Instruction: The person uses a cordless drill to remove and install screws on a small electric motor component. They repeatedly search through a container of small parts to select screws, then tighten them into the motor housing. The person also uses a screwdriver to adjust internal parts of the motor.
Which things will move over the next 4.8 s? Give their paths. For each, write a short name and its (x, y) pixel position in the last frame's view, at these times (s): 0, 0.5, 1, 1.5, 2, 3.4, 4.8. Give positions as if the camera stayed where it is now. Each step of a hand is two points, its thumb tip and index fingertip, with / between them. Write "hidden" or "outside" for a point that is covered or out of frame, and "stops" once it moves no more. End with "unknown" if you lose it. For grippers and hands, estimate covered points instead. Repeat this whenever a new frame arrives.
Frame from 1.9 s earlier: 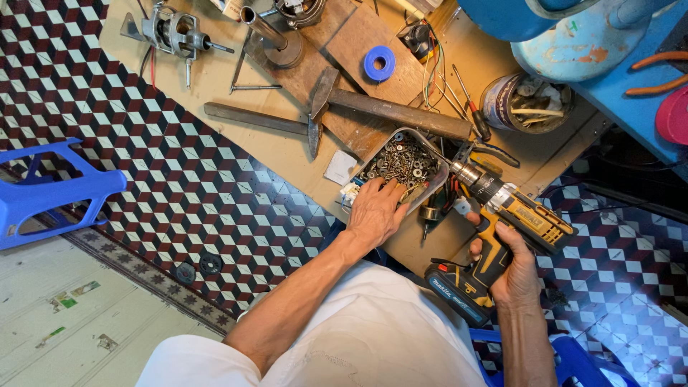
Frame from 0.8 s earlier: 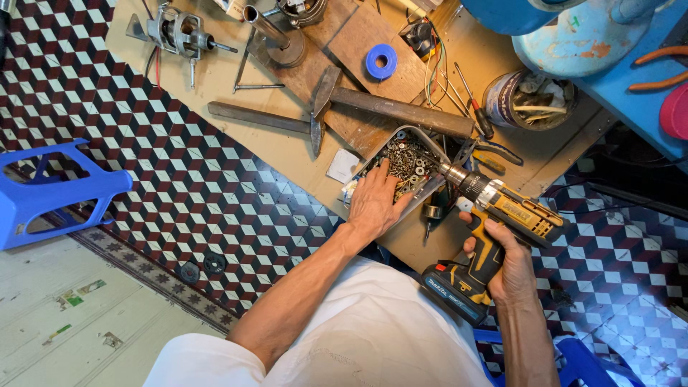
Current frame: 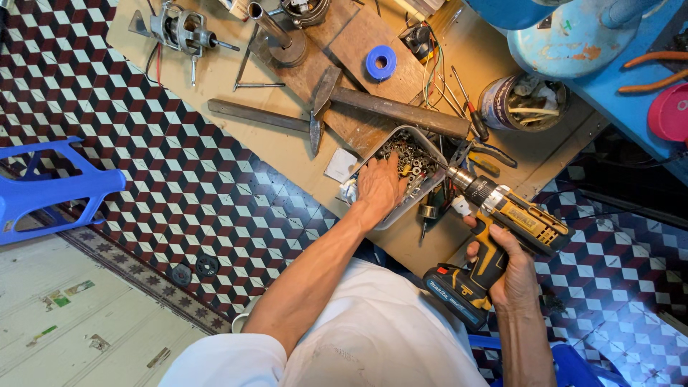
left hand: (406, 182)/(394, 157) (404, 153)/(405, 139) (408, 151)/(403, 141) (406, 157)/(401, 153) (391, 160)/(397, 159) (397, 186)/(398, 180) (403, 187)/(407, 179)

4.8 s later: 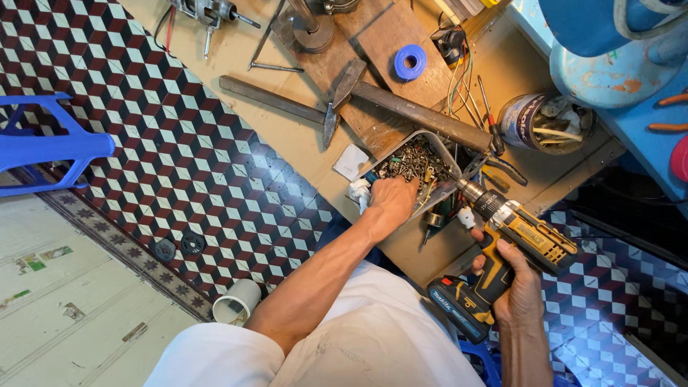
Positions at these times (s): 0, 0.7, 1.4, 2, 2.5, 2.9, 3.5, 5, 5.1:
yellow and black cordless drill: (510, 243) (510, 245) (509, 246) (508, 249) (517, 260) (527, 271) (438, 250) (268, 266) (254, 250)
small metal screw: hidden hidden hidden hidden (422, 167) (418, 133) (375, 77) (258, 108) (241, 96)
left hand: (409, 193)/(414, 186) (397, 191)/(400, 178) (407, 168)/(403, 167) (409, 169)/(408, 172) (419, 167)/(417, 167) (402, 144)/(414, 127) (355, 61)/(367, 74) (251, 86)/(264, 101) (227, 66)/(243, 81)
right hand: (501, 244)/(501, 221) (500, 243)/(500, 222) (499, 247)/(498, 226) (499, 248)/(499, 226) (507, 257)/(510, 235) (512, 268)/(514, 241) (422, 246)/(438, 219) (246, 219)/(277, 205) (224, 222)/(256, 209)

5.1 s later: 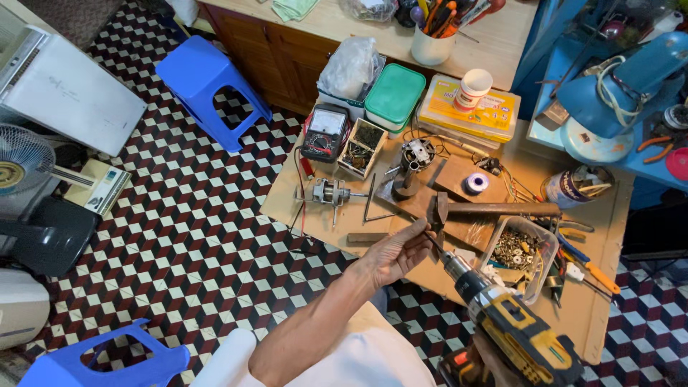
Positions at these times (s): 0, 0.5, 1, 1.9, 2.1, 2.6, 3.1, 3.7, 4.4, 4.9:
yellow and black cordless drill: (513, 329) (455, 297) (409, 217) (422, 143) (419, 141) (420, 138) (420, 137) (420, 138) stops
round electric motor with wires: (417, 154) (417, 154) (417, 154) (397, 176) (399, 181) (405, 186) (404, 182) (404, 185) (400, 183) (407, 188)
small metal screw: (432, 236) (393, 211) (396, 177) hidden hidden hidden hidden hidden hidden hidden
left hand: (418, 223)/(425, 228) (384, 205)/(391, 209) (391, 169)/(395, 174) (381, 172)/(390, 160) (380, 181)/(389, 167) (383, 183)/(391, 171) (383, 178)/(390, 168) (384, 182)/(391, 172) (407, 182)/(393, 177) (413, 185)/(396, 180)
right hand: (478, 320)/(484, 304) (429, 305)/(440, 291) (391, 230)/(415, 197) (408, 151)/(418, 148) (405, 150)/(413, 147) (402, 150)/(410, 146) (403, 147)/(410, 146) (403, 150)/(412, 148) stops

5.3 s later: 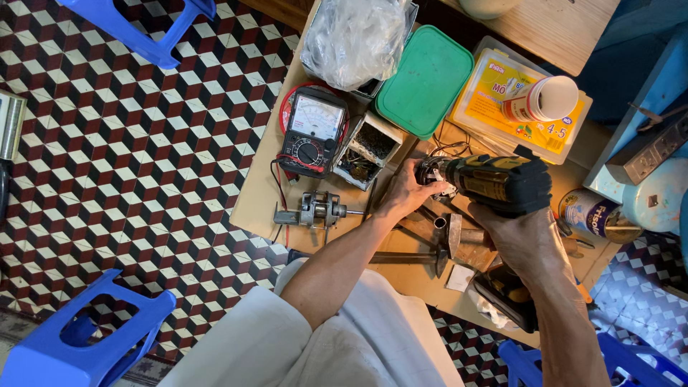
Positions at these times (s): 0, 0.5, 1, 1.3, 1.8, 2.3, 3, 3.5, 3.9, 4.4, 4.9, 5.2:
yellow and black cordless drill: (500, 191) (496, 187) (497, 188) (500, 188) (502, 187) (500, 187) (494, 184) (491, 181) (489, 180) stops
right hand: (470, 207)/(476, 197) (465, 206)/(476, 201) (465, 207)/(476, 214) (469, 205)/(477, 207) (472, 204)/(474, 200) (469, 205)/(476, 204) (468, 204)/(476, 192) (466, 200)/(472, 178) (463, 199)/(471, 184) stops

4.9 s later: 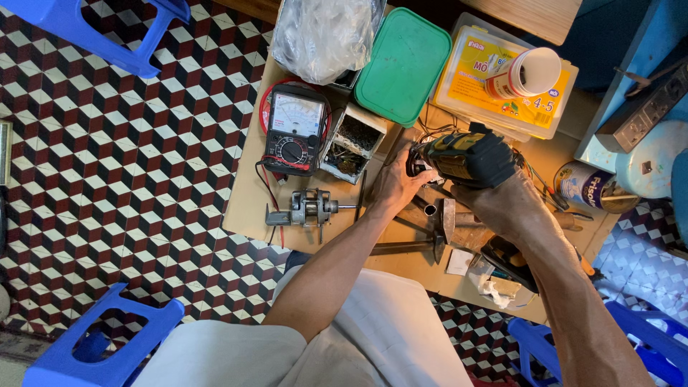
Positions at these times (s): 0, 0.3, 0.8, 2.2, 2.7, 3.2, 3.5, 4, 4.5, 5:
yellow and black cordless drill: (470, 169) (473, 168) (473, 170) (514, 361) (566, 346) (586, 264) (563, 250) (554, 243) (570, 254) (570, 254)
round electric motor with wires: (423, 162) (424, 161) (424, 162) (432, 160) (483, 166) (502, 182) (499, 187) (503, 195) (503, 207) (526, 225)
left hand: (437, 174)/(411, 142) (437, 174)/(409, 142) (437, 175)/(410, 144) (424, 192)/(452, 143) (481, 194)/(486, 138) (506, 179)/(490, 179) (479, 174)/(501, 192) (476, 174)/(513, 200) (487, 192)/(502, 212) (530, 243)/(506, 211)
right hand: (454, 188)/(456, 171) (454, 190)/(459, 173) (456, 188)/(457, 168) (490, 352)/(498, 342) (565, 341)/(565, 326) (587, 260)/(579, 245) (558, 244)/(541, 247) (539, 251)/(546, 246) (551, 265)/(583, 235) (541, 275)/(548, 229)

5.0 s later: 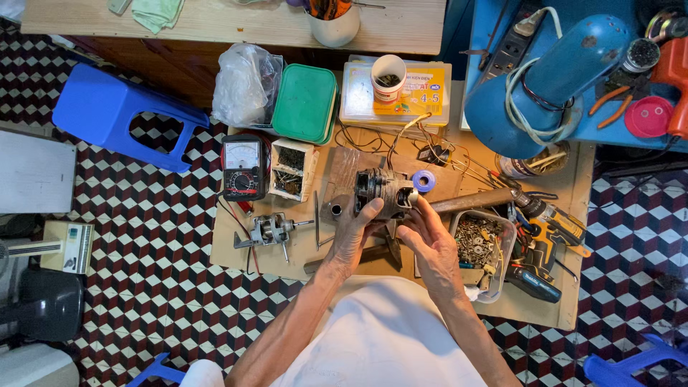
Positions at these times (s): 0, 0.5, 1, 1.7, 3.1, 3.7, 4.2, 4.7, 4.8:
round electric motor with wires: (383, 193) (233, 170) (161, 238) (103, 270) (369, 196) (399, 202) (396, 204) (379, 198) (363, 189)
small piece of sandpaper: (468, 276) (468, 276) (468, 276) (468, 276) (468, 276) (468, 276) (487, 242) (506, 237) (513, 240)
crumpled white rag: (472, 291) (472, 291) (472, 291) (472, 291) (472, 291) (472, 291) (469, 263) (481, 252) (481, 252)
left hand: (375, 202)/(379, 191) (195, 184)/(236, 156) (116, 268)/(177, 223) (50, 290)/(99, 256) (330, 162)/(391, 184) (364, 178)/(405, 185) (360, 181)/(413, 189) (339, 179)/(384, 180) (324, 174)/(368, 172)
right hand: (403, 231)/(413, 196) (411, 249)/(420, 221) (367, 271)/(371, 258) (285, 275)/(291, 270) (499, 277)/(513, 273) (461, 278)/(480, 264) (501, 242)/(490, 243) (509, 251)/(517, 243) (512, 252)/(524, 244)

